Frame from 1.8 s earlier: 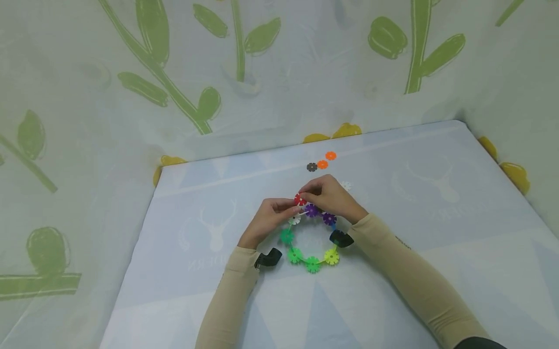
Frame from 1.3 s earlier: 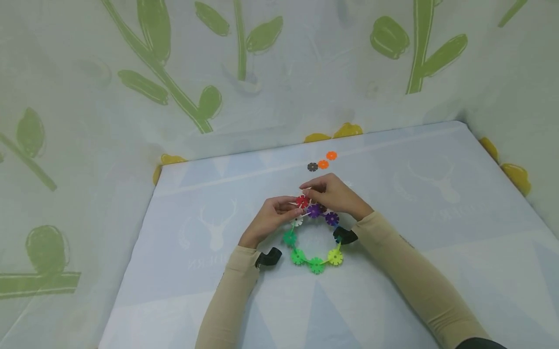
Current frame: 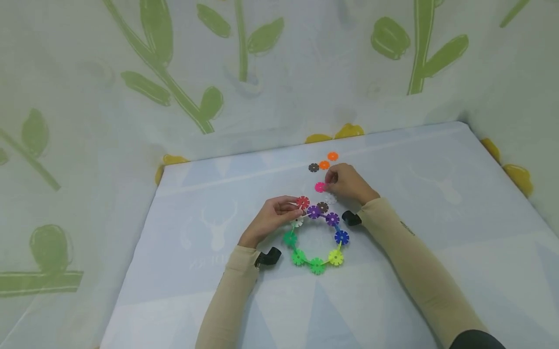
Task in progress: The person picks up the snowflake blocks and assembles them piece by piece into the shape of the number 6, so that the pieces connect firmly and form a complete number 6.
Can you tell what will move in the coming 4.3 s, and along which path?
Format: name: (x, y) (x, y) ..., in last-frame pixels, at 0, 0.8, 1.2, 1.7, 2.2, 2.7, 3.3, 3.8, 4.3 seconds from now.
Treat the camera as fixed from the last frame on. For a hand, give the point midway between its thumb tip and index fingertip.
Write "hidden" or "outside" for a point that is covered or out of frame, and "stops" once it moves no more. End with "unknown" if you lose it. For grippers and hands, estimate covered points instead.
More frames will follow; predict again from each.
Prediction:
multicolored snowflake block assembly: (314, 211) (314, 212) (314, 213) (314, 213) (315, 216) (317, 216) (314, 217) (311, 222) (311, 222)
pink snowflake block: (320, 187) (319, 187) (311, 189) (307, 194) (309, 195) (307, 196) (302, 199) (300, 205) (300, 205)
right hand: (325, 186) (317, 188) (311, 190) (308, 196) (308, 198) (304, 198) (304, 200) (318, 169) (322, 167)

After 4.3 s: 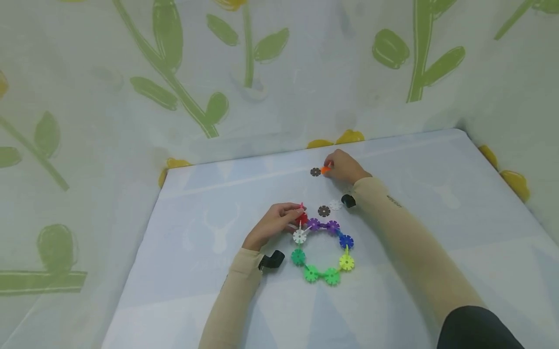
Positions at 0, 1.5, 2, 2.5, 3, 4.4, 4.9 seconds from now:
orange snowflake block: (326, 170) (306, 196) (303, 201) (302, 203) (298, 206) stops
brown snowflake block: (315, 172) (315, 172) (315, 172) (315, 172) (315, 171) (305, 195) (303, 198)
right hand: (323, 171) (302, 193) (298, 197) (297, 201) (314, 178) (306, 197) (305, 200)

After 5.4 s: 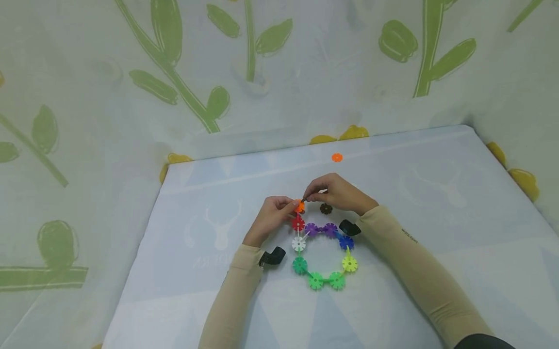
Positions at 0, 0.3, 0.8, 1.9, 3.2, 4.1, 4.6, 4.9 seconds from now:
orange snowflake block: (337, 157) (337, 157) (337, 157) (337, 157) (337, 157) (334, 168) (321, 185) (315, 194)
right hand: (305, 201) (304, 203) (301, 204) (337, 202) (335, 179) (333, 163) (321, 182) (315, 190)

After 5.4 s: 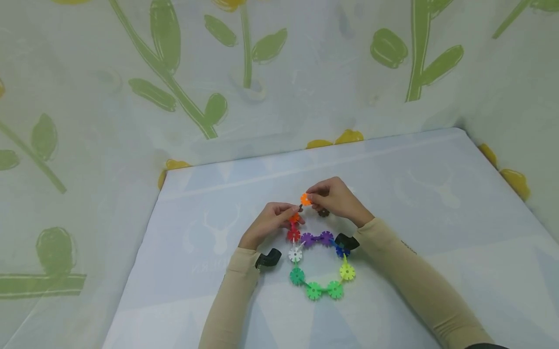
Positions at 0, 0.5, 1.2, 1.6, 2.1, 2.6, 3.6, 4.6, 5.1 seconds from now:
orange snowflake block: (295, 219) (294, 221) (294, 220) (290, 221) (290, 222) (290, 221) (286, 224) stops
orange snowflake block: (306, 200) (303, 202) (302, 203) (300, 206) (299, 207) (300, 207) (297, 207) (294, 211) (293, 211)
white snowflake block: hidden (351, 191) (351, 191) (349, 190) (348, 190) (332, 187) (303, 205) stops
right hand: (305, 197) (303, 201) (301, 201) (313, 192) (346, 189) (333, 188) (304, 207) (315, 196) (329, 201)

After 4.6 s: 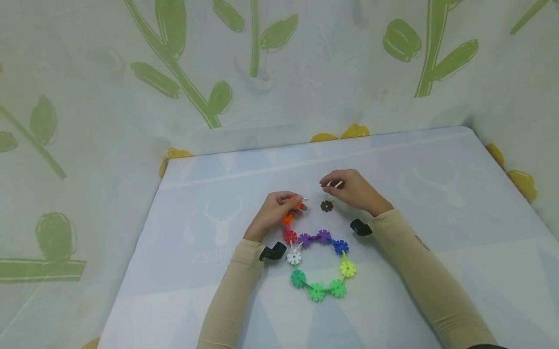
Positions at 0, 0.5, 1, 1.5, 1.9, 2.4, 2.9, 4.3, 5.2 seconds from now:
white snowflake block: (332, 197) (334, 195) (321, 192) (313, 194) (309, 194) (308, 197) stops
brown snowflake block: (327, 206) (327, 206) (327, 206) (327, 206) (327, 206) (327, 206) (327, 206) (317, 193) (315, 194)
right hand: (320, 191) (333, 197) (322, 190) (313, 192) (311, 192) (308, 195) (320, 193) (319, 194) (317, 198)

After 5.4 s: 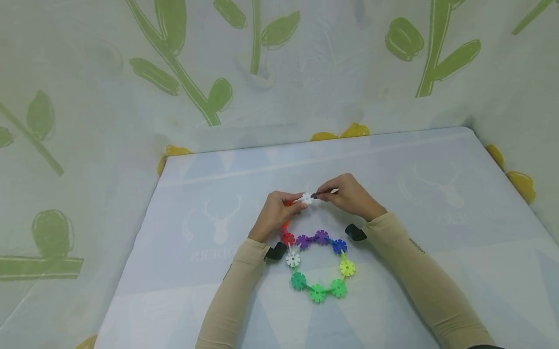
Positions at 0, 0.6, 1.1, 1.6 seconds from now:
multicolored snowflake block assembly: (302, 241) (303, 242) (309, 237) (311, 230)
orange snowflake block: (286, 225) (285, 225) (291, 222) (295, 208)
orange snowflake block: (288, 204) hidden hidden (303, 194)
white snowflake block: (298, 200) (298, 198) (304, 197) (311, 191)
white snowflake block: (307, 198) (308, 197) (313, 195) (319, 188)
brown snowflake block: (314, 195) (315, 194) (318, 192) (325, 184)
left hand: (306, 202) (307, 202) (311, 199) (300, 191)
right hand: (316, 198) (316, 197) (320, 194) (326, 188)

